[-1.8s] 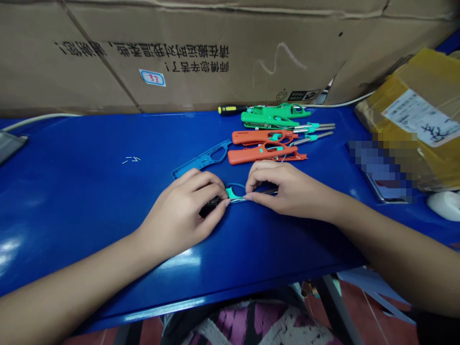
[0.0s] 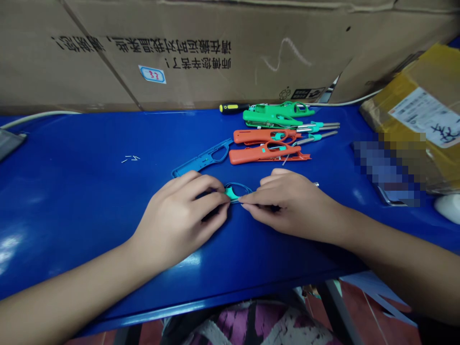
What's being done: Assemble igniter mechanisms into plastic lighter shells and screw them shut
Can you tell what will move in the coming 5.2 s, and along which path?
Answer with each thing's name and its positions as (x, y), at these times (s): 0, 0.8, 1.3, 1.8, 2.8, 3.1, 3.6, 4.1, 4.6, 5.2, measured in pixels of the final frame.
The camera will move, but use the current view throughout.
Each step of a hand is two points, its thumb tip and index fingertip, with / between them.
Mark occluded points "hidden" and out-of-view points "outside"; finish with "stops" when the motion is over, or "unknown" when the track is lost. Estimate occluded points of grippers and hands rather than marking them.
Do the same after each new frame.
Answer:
left hand: (227, 206)/(228, 205) (230, 207)/(234, 206) (230, 206)/(236, 203) (228, 212)/(239, 204) (236, 225)/(243, 210) (235, 225)/(244, 211) (235, 225)/(242, 211) (236, 226)/(242, 212) (235, 225)/(242, 212) (233, 220)/(241, 207)
right hand: (247, 206)/(255, 218) (249, 197)/(246, 197) (249, 197)/(246, 197) (251, 195)/(246, 196) (254, 192)/(246, 193) (254, 193)/(245, 194) (254, 195)/(245, 194) (250, 196)/(243, 196) (248, 194)/(246, 201) (252, 192)/(242, 196)

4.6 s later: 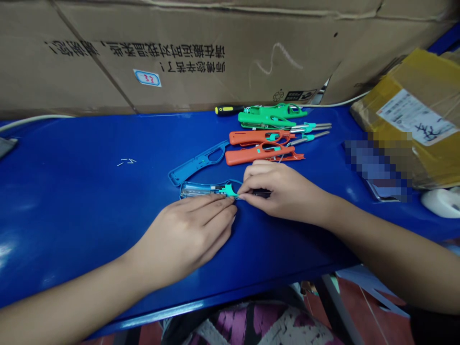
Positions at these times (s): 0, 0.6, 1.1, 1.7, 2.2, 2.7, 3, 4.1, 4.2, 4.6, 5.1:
blue plastic lighter shell cover: (199, 163) (199, 163) (199, 163) (199, 163) (199, 163) (199, 163) (199, 163) (196, 164) (195, 163) (194, 158) (217, 171)
left hand: (231, 225)/(238, 212) (230, 220)/(237, 207) (225, 212)/(233, 201) (205, 199)/(212, 190) (209, 193)/(211, 185) (208, 193)/(211, 186) (208, 195)/(209, 186) (191, 173)/(186, 158) (193, 173)/(186, 159) (180, 167)/(185, 166) (173, 185)/(192, 177)
right hand: (244, 194)/(242, 201) (247, 192)/(238, 196) (251, 191)/(240, 193) (240, 199)/(229, 181) (240, 197)/(228, 185) (240, 198)/(228, 185) (243, 199)/(230, 186) (254, 172)/(248, 170) (250, 179)/(244, 175) (250, 176)/(239, 169) (249, 174)/(245, 156)

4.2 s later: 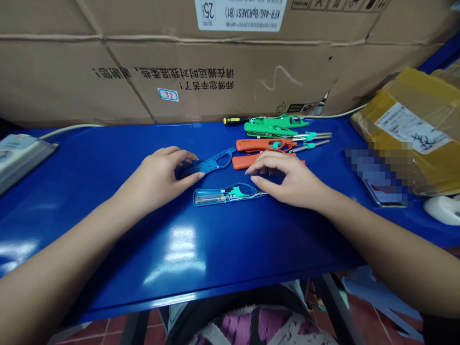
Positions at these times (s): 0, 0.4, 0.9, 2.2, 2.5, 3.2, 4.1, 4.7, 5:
blue lighter body with igniter mechanism and metal nozzle: (238, 194) (238, 194) (238, 194) (232, 197) (232, 198) (234, 200) (233, 202) (235, 195) (236, 194)
blue plastic lighter shell cover: (208, 165) (207, 161) (227, 171) (224, 193) (223, 194) (227, 195) (226, 197) (230, 190) (231, 190)
left hand: (205, 174)/(198, 162) (195, 168)/(198, 168) (189, 183)/(204, 177) (206, 203)/(211, 192) (207, 205)/(212, 193) unknown
right hand: (255, 179)/(249, 177) (255, 177)/(245, 171) (254, 175)/(250, 160) (241, 201)/(236, 189) (241, 203)/(237, 187) (243, 205)/(243, 191) (241, 207)/(238, 193) (251, 195)/(241, 188) (252, 194)/(246, 190)

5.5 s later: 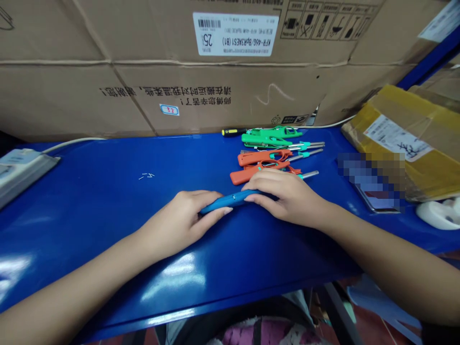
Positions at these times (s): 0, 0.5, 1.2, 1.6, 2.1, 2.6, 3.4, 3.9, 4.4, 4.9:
blue lighter body with igniter mechanism and metal nozzle: (237, 200) (244, 202) (247, 195) (246, 196) (249, 193) (246, 191) (250, 196) (253, 196) (251, 186) (246, 197)
blue plastic lighter shell cover: (232, 197) (238, 199) (239, 191) (239, 192) (241, 191) (240, 189) (242, 192) (243, 190) (240, 181) (235, 193)
left hand: (229, 212)/(226, 213) (235, 206)/(233, 198) (223, 188)/(222, 185) (230, 200)/(225, 202) (215, 182)/(220, 203) (218, 181)/(225, 183) (224, 181)/(235, 197) (229, 193)/(228, 192) (227, 193)/(225, 184) (235, 201)/(233, 202)
right hand: (248, 198)/(244, 195) (244, 201)/(243, 200) (245, 207)/(237, 184) (252, 192)/(250, 194) (248, 203)/(243, 184) (250, 196)/(242, 188) (249, 191)/(256, 199) (257, 190)/(272, 202) (263, 186)/(272, 195) (250, 210)/(260, 211)

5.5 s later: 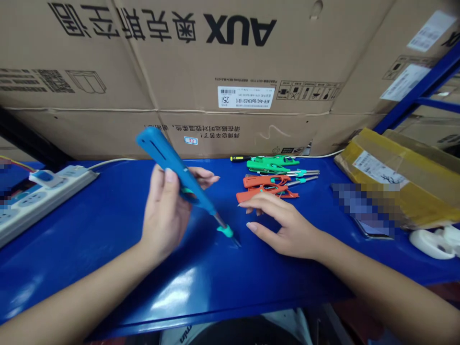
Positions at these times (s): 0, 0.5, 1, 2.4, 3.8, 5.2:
blue lighter body with igniter mechanism and metal nozzle: (188, 185) (231, 230) (235, 227) (235, 218) (228, 219) (228, 219)
blue plastic lighter shell cover: (175, 164) (239, 225) (242, 225) (243, 218) (237, 216) (237, 216)
black and yellow screwdriver: (240, 158) (240, 158) (240, 158) (240, 158) (230, 143) (267, 187)
small silver screw: hidden hidden hidden (164, 191) (204, 179) (225, 198)
left hand: (182, 171)/(193, 172) (236, 239)/(244, 218) (241, 235)/(245, 220) (161, 190)/(164, 193) (205, 183)/(206, 176) (219, 200)/(219, 193)
right hand: (250, 226)/(241, 209) (253, 228)/(246, 192) (253, 234)/(246, 224) (256, 223)/(251, 215) (231, 147)/(227, 142) (271, 182)/(273, 176)

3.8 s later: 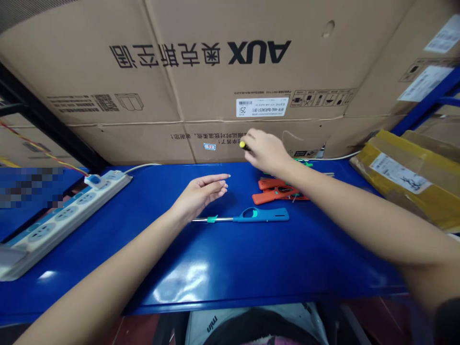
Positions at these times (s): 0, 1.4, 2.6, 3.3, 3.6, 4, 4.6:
black and yellow screwdriver: (248, 148) (285, 187) (294, 197) (285, 199) (282, 199) (296, 180) (302, 183)
small silver screw: (227, 180) (245, 197) (246, 199) (241, 198) (239, 194) (245, 200) (253, 208)
left hand: (229, 184)/(229, 178) (240, 199)/(241, 193) (238, 199)/(237, 193) (236, 197)/(236, 188) (234, 193)/(235, 185) (241, 200)/(241, 194) (248, 210)/(248, 202)
right hand: (250, 151)/(245, 147) (289, 183)/(290, 178) (288, 206)/(300, 197) (278, 209)/(282, 195) (279, 210)/(277, 197) (295, 181)/(297, 178) (302, 187)/(300, 179)

